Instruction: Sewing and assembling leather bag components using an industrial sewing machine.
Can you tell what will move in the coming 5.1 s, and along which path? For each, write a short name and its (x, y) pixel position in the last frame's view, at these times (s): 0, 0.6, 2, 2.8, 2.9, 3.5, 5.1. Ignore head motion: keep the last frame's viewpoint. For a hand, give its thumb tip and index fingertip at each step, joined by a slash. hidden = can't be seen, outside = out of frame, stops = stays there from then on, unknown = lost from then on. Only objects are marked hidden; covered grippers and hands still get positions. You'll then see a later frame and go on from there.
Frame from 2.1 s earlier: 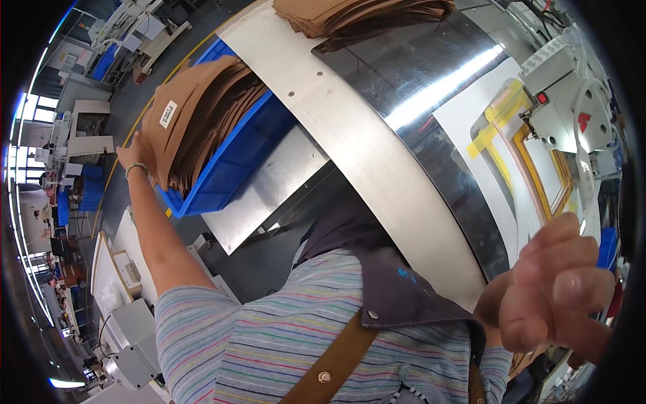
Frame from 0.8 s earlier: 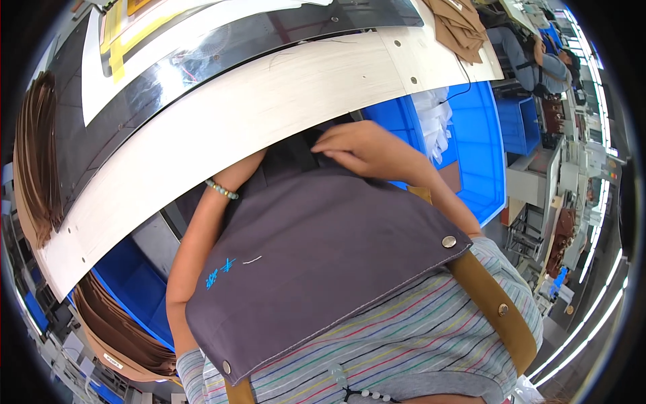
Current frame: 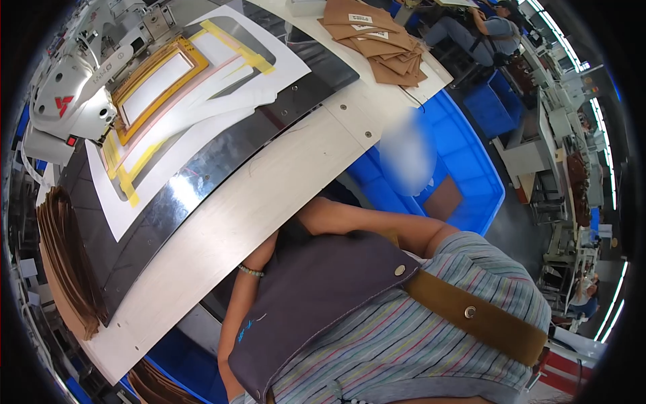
left hand: (277, 221)/(270, 206) (268, 233)/(270, 222) (276, 238)/(274, 218) (276, 239)/(274, 224) (275, 241)/(275, 223) (275, 240)/(273, 222) (200, 279)/(220, 253)
right hand: (304, 225)/(291, 212) (306, 206)/(307, 177) (313, 219)/(301, 208) (314, 213)/(306, 199) (314, 212)/(307, 197) (311, 208)/(306, 198) (358, 177)/(345, 173)

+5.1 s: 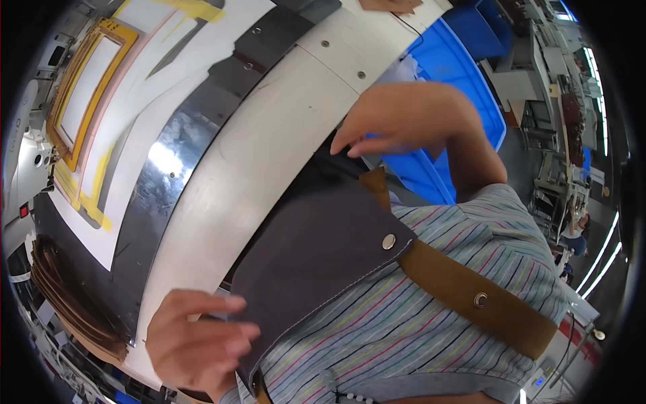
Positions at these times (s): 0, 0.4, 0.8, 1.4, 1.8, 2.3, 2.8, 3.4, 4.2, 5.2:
left hand: (215, 333)/(226, 305) outside outside outside (321, 384)/(324, 391) outside outside (147, 176)/(138, 190) (150, 178)/(144, 186) (158, 178)/(144, 189)
right hand: (363, 142)/(344, 134) (318, 174)/(302, 162) (300, 176)/(289, 159) (302, 170)/(293, 157) (303, 164)/(292, 157) (297, 175)/(283, 165) (317, 170)/(308, 158) (285, 112)/(299, 124) (301, 342)/(273, 336) (210, 196)/(211, 196)

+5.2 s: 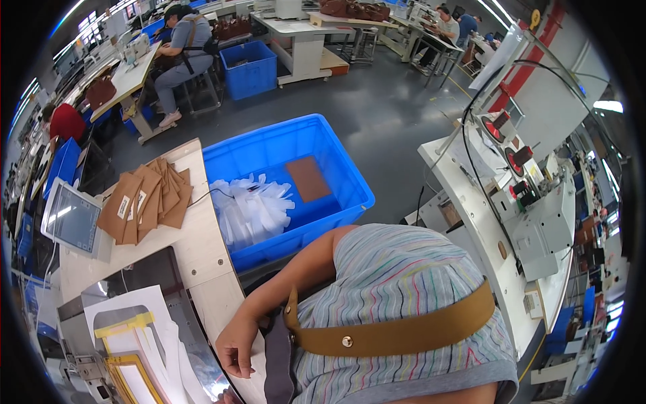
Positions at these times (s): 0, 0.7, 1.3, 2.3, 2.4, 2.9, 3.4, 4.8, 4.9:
bunch of translucent white strips: (172, 364) (172, 364) (172, 364) (161, 380) (162, 380) (178, 400) (175, 395) (168, 378) (168, 378)
left hand: (226, 393)/(227, 403) (234, 359)/(234, 367) outside (194, 396)/(169, 392) (195, 400)/(172, 391) outside outside (215, 401)/outside (217, 399)/(183, 399)
right hand: (245, 377)/(249, 376) (439, 248)/(413, 256) (173, 375)/(154, 372) (171, 348)/(144, 343) (180, 354)/(152, 351) (186, 375)/(164, 381) (186, 370)/(166, 379) (173, 348)/(144, 349) (181, 349)/(152, 344)

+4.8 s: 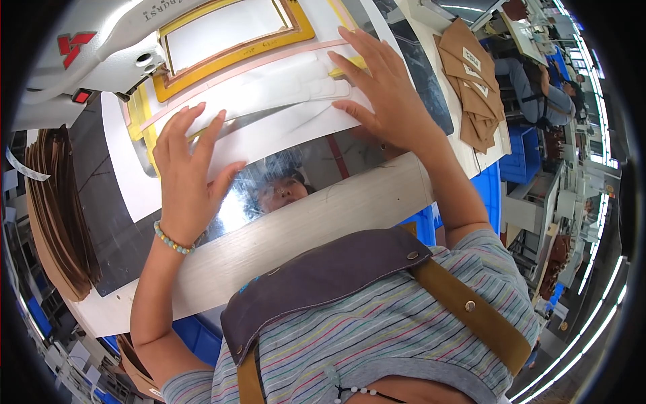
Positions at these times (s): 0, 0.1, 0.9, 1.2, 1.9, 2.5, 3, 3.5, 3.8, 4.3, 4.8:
translucent white strip: hidden hidden (236, 157) (246, 150) (273, 177) (310, 217) (226, 105) (249, 84) (230, 53) (210, 70) (231, 92)
bunch of translucent white strips: (275, 93) (275, 93) (266, 91) (270, 93) (280, 86) (244, 100) stops
left hand: (235, 164)/(223, 112) (241, 169)/(235, 115) (226, 125)/(225, 93) (228, 132)/(254, 106) (241, 120)/(264, 84) (303, 250)/(297, 175) (197, 130)/(196, 93) (262, 166)/(274, 127) (270, 160)/(283, 112) (181, 110)/(190, 57) (206, 148)/(216, 110)
right hand: (333, 111)/(328, 57) (333, 125)/(335, 72) (323, 78)/(314, 32) (332, 87)/(316, 51) (310, 182)/(297, 136) (345, 192)/(328, 186) (293, 97)/(279, 88) (290, 63)/(285, 54) (269, 36)/(267, 26) (258, 58)/(247, 45) (280, 80)/(277, 65)

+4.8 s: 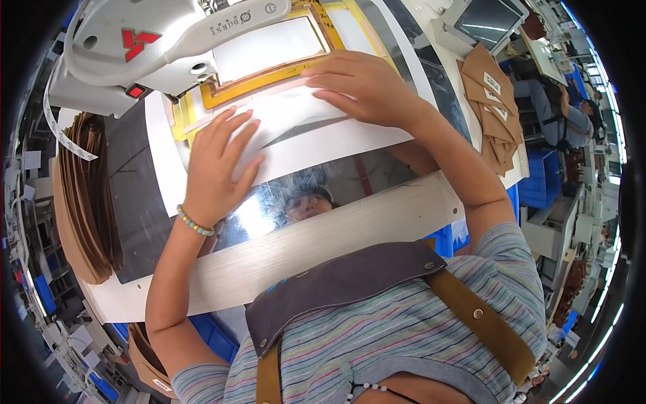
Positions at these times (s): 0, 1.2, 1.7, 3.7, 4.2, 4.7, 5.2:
translucent white strip: (275, 107) (291, 49) (335, 143) (287, 104) (302, 110) (288, 109) (313, 93)
left hand: (247, 155)/(260, 122) (274, 141)/(283, 109) (262, 127)/(263, 102) (267, 121)/(271, 116) (269, 174)/(270, 150) (236, 163)/(225, 131) (219, 149)/(214, 131)
right hand: (319, 101)/(317, 86) (315, 53)/(313, 50) (360, 135)/(360, 131) (332, 103)/(325, 89) (363, 124)/(367, 118) (346, 129)/(349, 121) (361, 106)/(361, 101)

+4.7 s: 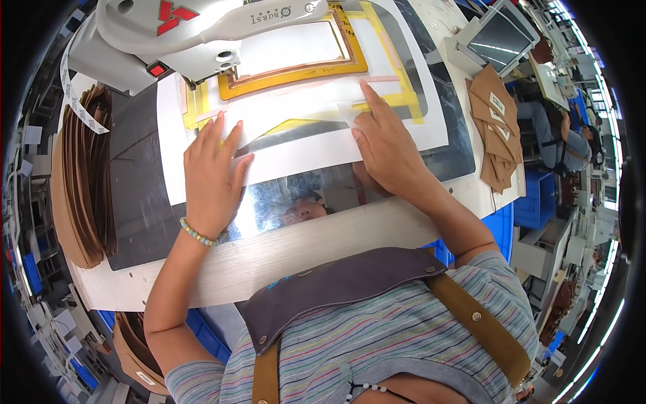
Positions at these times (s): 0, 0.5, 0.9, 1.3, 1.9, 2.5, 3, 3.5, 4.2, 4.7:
translucent white strip: (303, 109) (330, 96) (318, 122) (317, 93) (282, 47) (250, 69) (284, 58) (283, 59) (284, 58) (275, 60)
left hand: (244, 158)/(238, 124) (229, 142)/(226, 123) (278, 127)/(280, 111) (271, 142)/(274, 111) (247, 135)/(244, 112) (246, 132)/(231, 97) (246, 126)/(227, 97) stops
right hand: (358, 134)/(361, 127) (375, 113)/(375, 109) (315, 120)/(312, 128) (320, 89)/(322, 95) (303, 39)/(306, 34) (269, 70)/(265, 68) (321, 42)/(322, 43) (341, 58)/(339, 58) (337, 35)/(336, 39) (317, 52)/(317, 55)

